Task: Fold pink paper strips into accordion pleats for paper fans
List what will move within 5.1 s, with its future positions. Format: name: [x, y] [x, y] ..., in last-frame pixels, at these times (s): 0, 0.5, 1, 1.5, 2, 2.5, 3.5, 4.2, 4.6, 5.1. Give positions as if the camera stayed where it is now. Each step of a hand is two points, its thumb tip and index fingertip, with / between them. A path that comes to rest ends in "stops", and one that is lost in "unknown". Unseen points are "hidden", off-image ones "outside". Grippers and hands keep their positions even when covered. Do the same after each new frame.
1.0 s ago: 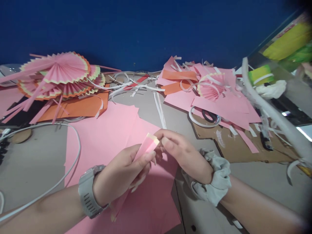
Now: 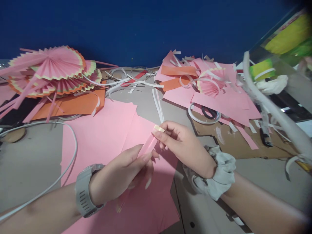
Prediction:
folded pink paper strip with yellow ends: [139, 164] [136, 170] [132, 177] [131, 177] [132, 178] [134, 176] [158, 156] [147, 162] [147, 159] [145, 154]
left hand: [152, 153]/[156, 160] [154, 150]/[158, 172] [153, 153]/[151, 175] [152, 149]/[146, 173] [149, 150]/[155, 170] [150, 152]/[158, 171] [158, 167]/[168, 177] [148, 150]/[148, 167] [146, 146]/[151, 161] [142, 147]/[146, 137]
right hand: [155, 133]/[160, 140] [147, 139]/[157, 149] [149, 139]/[161, 151] [150, 140]/[161, 156] [149, 145]/[156, 161] [150, 141]/[158, 162] unknown

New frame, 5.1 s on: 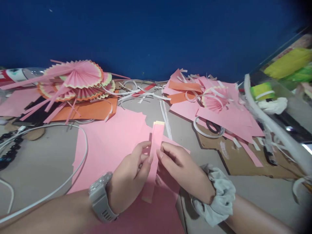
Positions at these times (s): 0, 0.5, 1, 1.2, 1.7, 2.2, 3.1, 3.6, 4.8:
folded pink paper strip with yellow ends: [154, 161] [155, 159] [157, 157] [155, 159] [158, 161] [156, 156] [158, 173] [159, 188] [153, 192]
left hand: [152, 155]/[154, 145] [154, 154]/[161, 139] [154, 155]/[156, 156] [155, 152]/[156, 162] [155, 158]/[155, 163] [154, 155]/[155, 159] [154, 156]/[151, 166] [153, 152]/[151, 162] [156, 158]/[163, 167]
right hand: [158, 151]/[167, 162] [162, 149]/[157, 153] [162, 147]/[155, 146] [160, 148]/[152, 146] [161, 156]/[169, 162] [157, 156]/[166, 165] [158, 152]/[165, 164] [158, 155]/[168, 167] [160, 151]/[154, 149]

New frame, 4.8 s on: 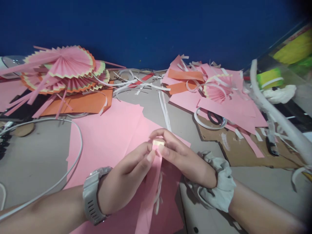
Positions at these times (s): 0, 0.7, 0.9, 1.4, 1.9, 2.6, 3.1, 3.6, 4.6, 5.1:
folded pink paper strip with yellow ends: [150, 189] [149, 189] [147, 185] [148, 178] [148, 177] [149, 168] [147, 172] [146, 174] [145, 176] [146, 177]
left hand: [154, 152]/[162, 162] [163, 159]/[165, 170] [160, 155]/[164, 168] [155, 159]/[156, 176] [159, 158]/[158, 178] [156, 155]/[155, 177] [159, 155]/[161, 173] [155, 153]/[157, 167] [158, 154]/[165, 169] [158, 155]/[162, 175]
right hand: [158, 145]/[152, 143] [155, 146]/[149, 148] [158, 142]/[155, 144] [157, 144]/[164, 158] [156, 144]/[163, 157] [158, 145]/[167, 155] [156, 144]/[162, 155] [154, 144]/[162, 154] [157, 139]/[167, 152] [157, 140]/[167, 152]

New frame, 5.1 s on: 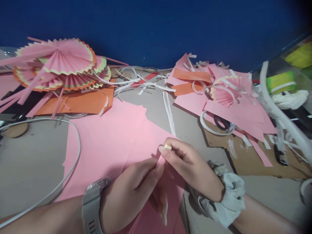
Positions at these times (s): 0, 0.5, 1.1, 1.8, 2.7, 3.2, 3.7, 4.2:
folded pink paper strip with yellow ends: [150, 189] [152, 186] [153, 186] [154, 184] [160, 168] [163, 167] [166, 162] [164, 162]
left hand: [163, 164]/[167, 187] [163, 165]/[167, 189] [164, 167]/[167, 192] [164, 167]/[165, 196] [164, 165]/[165, 191] [164, 169]/[164, 190] [166, 173]/[172, 184] [166, 170]/[169, 192]
right hand: [162, 147]/[173, 160] [160, 147]/[173, 162] [163, 146]/[173, 161] [155, 155]/[166, 170] [166, 146]/[170, 162] [162, 157]/[166, 171] [163, 147]/[172, 162] [161, 150]/[167, 168]

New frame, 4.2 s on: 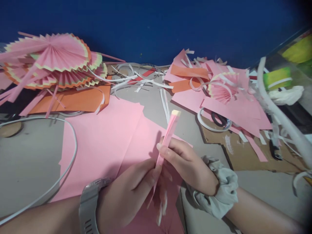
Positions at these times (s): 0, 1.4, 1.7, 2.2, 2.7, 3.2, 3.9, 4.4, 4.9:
folded pink paper strip with yellow ends: [160, 159] [161, 156] [164, 152] [167, 139] [165, 138] [168, 136] [168, 137] [176, 140] [177, 137]
left hand: [163, 167]/[166, 188] [158, 169]/[160, 186] [157, 165]/[159, 189] [159, 165]/[159, 186] [159, 166]/[158, 183] [153, 162]/[156, 184] [159, 167]/[163, 182] [161, 168]/[162, 186] [159, 167]/[156, 179]
right hand: [158, 147]/[163, 165] [159, 144]/[167, 163] [162, 140]/[168, 158] [157, 154]/[156, 166] [153, 163]/[154, 166] [153, 161]/[154, 161] [156, 149]/[162, 171] [160, 147]/[166, 163] [160, 142]/[167, 162]

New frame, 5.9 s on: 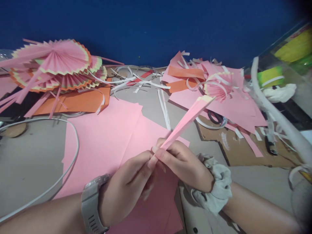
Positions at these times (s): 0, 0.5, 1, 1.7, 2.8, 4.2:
folded pink paper strip with yellow ends: [178, 131] [174, 132] [175, 129] [172, 138] [177, 148] [149, 178]
left hand: [155, 158]/[161, 175] [160, 160]/[175, 171] [161, 158]/[176, 177] [164, 164]/[172, 187] [166, 171]/[170, 195] [160, 162]/[162, 184]
right hand: [154, 148]/[161, 167] [160, 143]/[168, 163] [153, 152]/[163, 169] [165, 130]/[175, 144] [186, 111]/[196, 126] [155, 141]/[162, 167]

